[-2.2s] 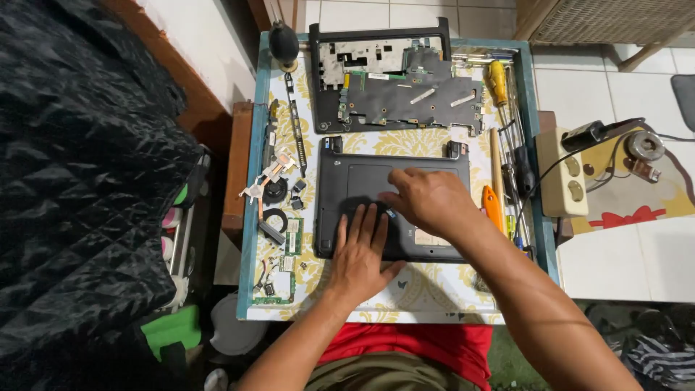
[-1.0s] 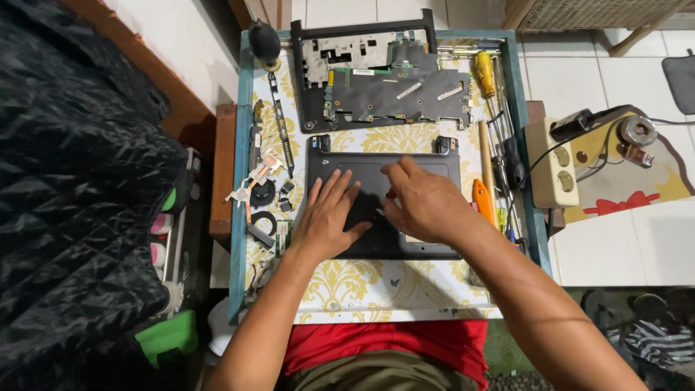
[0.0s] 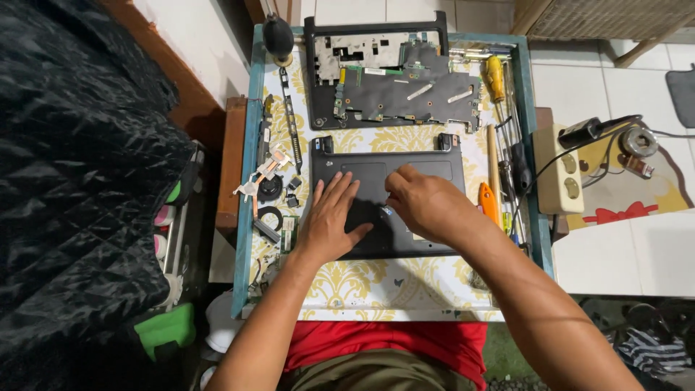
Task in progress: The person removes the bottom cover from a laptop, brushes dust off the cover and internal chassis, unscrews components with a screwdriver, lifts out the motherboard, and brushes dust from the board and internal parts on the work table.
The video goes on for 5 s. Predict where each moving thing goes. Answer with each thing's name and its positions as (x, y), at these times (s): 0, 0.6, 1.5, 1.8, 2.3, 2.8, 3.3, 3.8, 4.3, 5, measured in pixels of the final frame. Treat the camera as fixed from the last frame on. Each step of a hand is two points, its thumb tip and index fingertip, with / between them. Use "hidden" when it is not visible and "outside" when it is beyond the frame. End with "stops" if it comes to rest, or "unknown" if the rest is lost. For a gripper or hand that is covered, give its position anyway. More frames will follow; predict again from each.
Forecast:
red and black screwdriver: (390, 200) (368, 193) hidden hidden hidden hidden hidden hidden hidden hidden
left hand: (371, 226)/(357, 182) (354, 221)/(352, 179) (354, 222)/(355, 184) (354, 221)/(347, 182) (344, 211)/(322, 155) (344, 209)/(326, 151) (346, 210)/(330, 157) (340, 207)/(328, 153) (347, 213)/(329, 154) (345, 221)/(329, 169)
right hand: (392, 201)/(399, 192) (370, 199)/(369, 190) (358, 203)/(347, 198) (346, 206)/(346, 196) (342, 207)/(352, 189) (337, 203)/(338, 188) (336, 203)/(353, 192) (330, 209)/(343, 195) (335, 201)/(346, 192) (335, 195)/(352, 188)

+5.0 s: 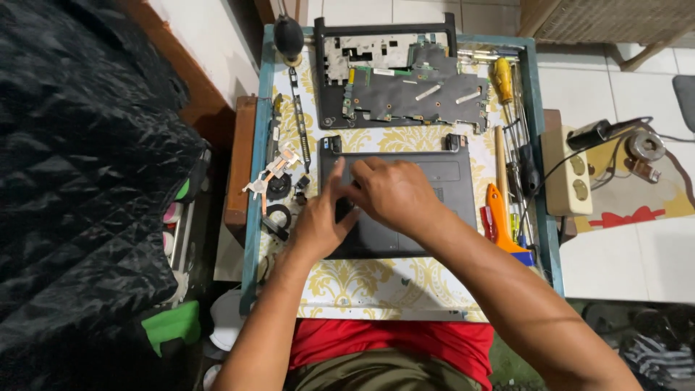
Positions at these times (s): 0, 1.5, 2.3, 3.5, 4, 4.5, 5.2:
black laptop bottom cover: (395, 203) (395, 203) (395, 203) (405, 206) (411, 201) (414, 203) (420, 203)
orange-handled paintbrush: (502, 230) (502, 230) (502, 230) (502, 230) (502, 230) (522, 235) (601, 256)
red and black screwdriver: hidden (413, 191) (408, 197) (527, 208) (522, 195) (516, 182) (516, 182)
left hand: (354, 215)/(340, 162) (351, 220)/(343, 174) (351, 222)/(343, 177) (337, 196)/(311, 172) (339, 188)/(318, 176) (338, 190)/(325, 176) (333, 204)/(337, 191)
right hand: (346, 188)/(364, 181) (418, 181)/(434, 182) (399, 192)/(414, 190) (501, 207)/(512, 213) (476, 179)/(482, 180) (492, 253)/(508, 233) (533, 242)/(549, 245)

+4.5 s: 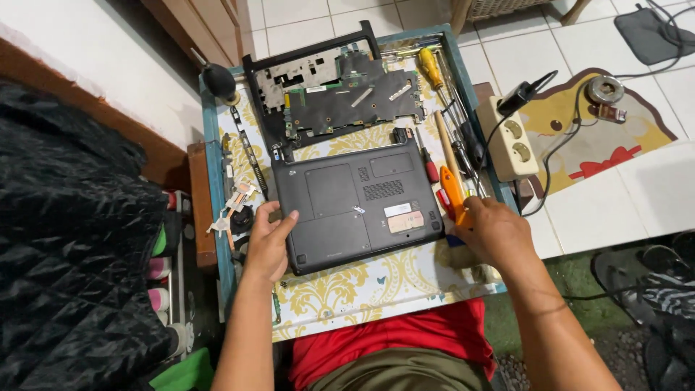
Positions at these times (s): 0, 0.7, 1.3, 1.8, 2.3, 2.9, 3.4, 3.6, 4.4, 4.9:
black laptop bottom cover: (357, 206) (357, 206) (331, 175) (344, 192) (351, 194) (366, 219) (353, 210) (349, 224) (327, 228) (350, 204)
orange-handled paintbrush: (459, 211) (506, 215) (412, 262) (377, 262) (347, 291) (468, 149) (357, 252) (477, 121) (416, 124) (325, 274)
left hand: (292, 212)/(280, 202) (287, 227)/(291, 213) (274, 232)/(278, 211) (293, 240)/(303, 216) (290, 249)/(307, 226) (294, 263)/(307, 233) (282, 260)/(301, 246) (283, 269)/(299, 257) (286, 278)/(293, 272) (311, 267)/(314, 254)
right hand: (456, 232)/(468, 209) (479, 213)/(496, 212) (394, 255)/(389, 241) (383, 277)/(385, 279) (355, 297)/(335, 281) (466, 143)/(471, 129) (364, 261)/(357, 263) (464, 122)/(473, 109) (429, 129)/(430, 116) (324, 248)/(320, 214)

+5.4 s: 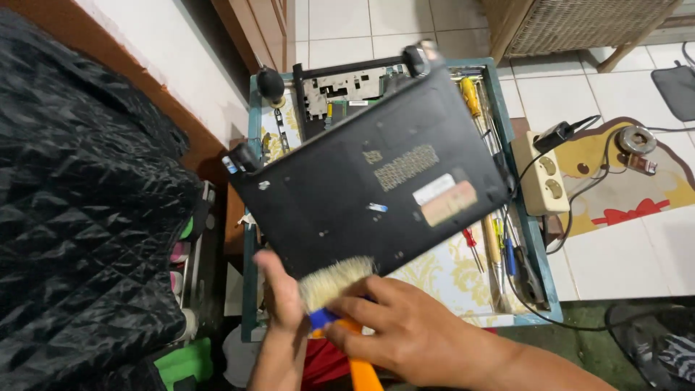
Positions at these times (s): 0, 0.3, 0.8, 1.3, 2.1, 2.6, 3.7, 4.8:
black laptop bottom cover: (369, 182) (337, 174) (421, 129) (332, 231) (345, 200) (346, 214) (391, 238) (360, 253)
orange-handled paintbrush: (347, 335) (489, 221) (462, 227) (403, 332) (431, 246) (497, 214) (380, 223) (447, 154)
left hand: (250, 268)/(289, 219) (253, 240)/(275, 207) (325, 219)/(314, 199) (285, 274)/(305, 229) (303, 258)/(324, 229) (298, 262)/(315, 229) (347, 280)/(357, 254) (301, 290)/(307, 248)
right hand: (353, 348)/(331, 330) (463, 238)/(447, 229) (428, 233)/(429, 222) (391, 315)/(397, 303) (418, 238)/(419, 229) (460, 207)/(467, 200) (383, 228)/(370, 208) (431, 165)/(435, 156)

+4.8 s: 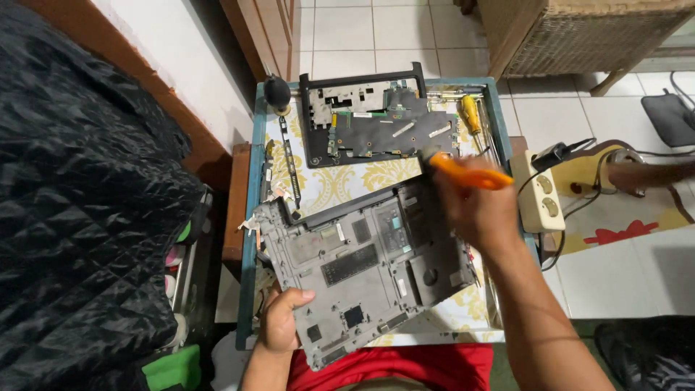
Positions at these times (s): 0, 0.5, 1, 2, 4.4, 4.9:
black laptop bottom cover: (364, 264) (333, 259) (318, 226) (364, 269) (380, 262) (380, 262)
orange-handled paintbrush: (458, 172) (470, 203) (415, 314) (484, 203) (461, 194) (461, 194)
left hand: (303, 299)/(310, 257) (257, 292)/(267, 253) (260, 281)/(267, 247) (303, 269)/(300, 262) unknown
right hand: (442, 182)/(447, 173) (444, 214)/(441, 201) (399, 303)/(391, 283) (485, 215)/(495, 202) (465, 245)/(469, 240) (460, 221)/(474, 216)

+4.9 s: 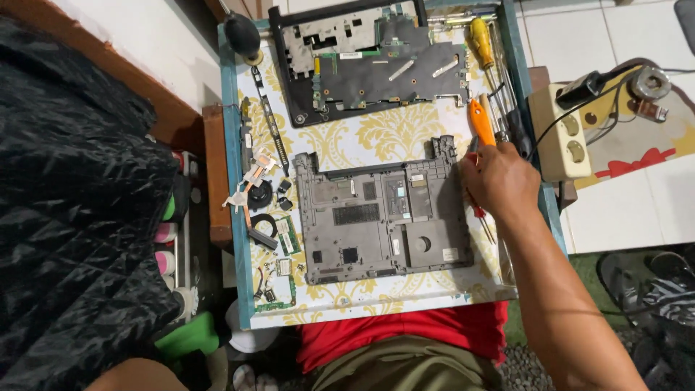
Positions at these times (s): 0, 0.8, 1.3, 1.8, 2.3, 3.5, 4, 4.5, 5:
red and black screwdriver: (471, 156) (435, 150) (413, 151) (374, 205) (382, 210) (380, 222) (375, 217) (358, 238) (361, 242)
small black laptop component: (285, 187) (268, 187) (270, 185) (314, 226) (331, 250) stops
right hand: (465, 167)/(481, 159) (449, 156)/(451, 146) (445, 153)/(440, 142) (380, 207)/(373, 202) (409, 218)/(384, 179) (394, 213)/(389, 185) (407, 203)/(409, 187) (388, 229)/(396, 212) (391, 233)/(399, 215)

